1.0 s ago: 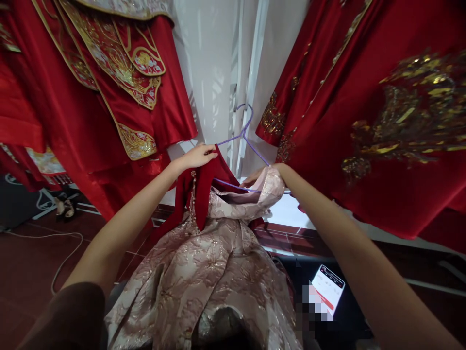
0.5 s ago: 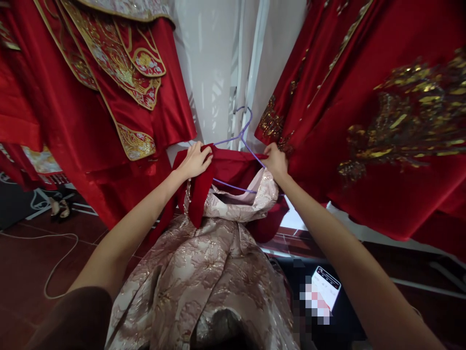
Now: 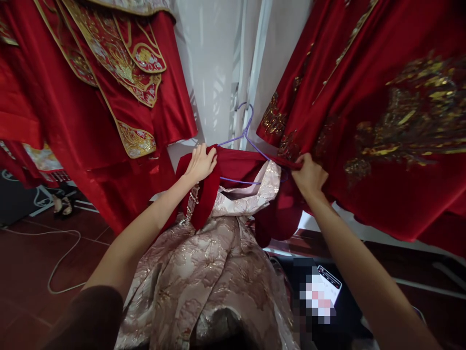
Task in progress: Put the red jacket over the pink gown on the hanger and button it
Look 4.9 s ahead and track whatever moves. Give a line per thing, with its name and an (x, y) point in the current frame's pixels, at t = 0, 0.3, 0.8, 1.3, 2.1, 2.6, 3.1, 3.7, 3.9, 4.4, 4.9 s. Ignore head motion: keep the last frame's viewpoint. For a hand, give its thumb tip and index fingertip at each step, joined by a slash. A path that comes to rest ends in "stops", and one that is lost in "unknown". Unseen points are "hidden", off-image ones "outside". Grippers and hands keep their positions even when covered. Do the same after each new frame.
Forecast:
red jacket: (230, 173) (233, 174) (229, 175) (228, 183) stops
left hand: (216, 159)/(215, 156) (219, 161)/(217, 158) (218, 160)/(216, 157) (233, 177)/(233, 180) (228, 185)/(228, 181) (229, 187)/(228, 184) (228, 190)/(228, 184) (231, 189)/(233, 184) (233, 188)/(234, 183) (231, 188)/(234, 188) (230, 189)/(228, 181)
right hand: (295, 166)/(298, 163) (269, 165)/(276, 171) (244, 169)/(253, 169) (233, 182)/(239, 179) (233, 181)/(233, 179) (233, 183)/(232, 179) (232, 186)/(232, 179) (234, 186)/(234, 180) (236, 186)/(235, 178) (235, 188)/(239, 179) (240, 182)/(243, 177)

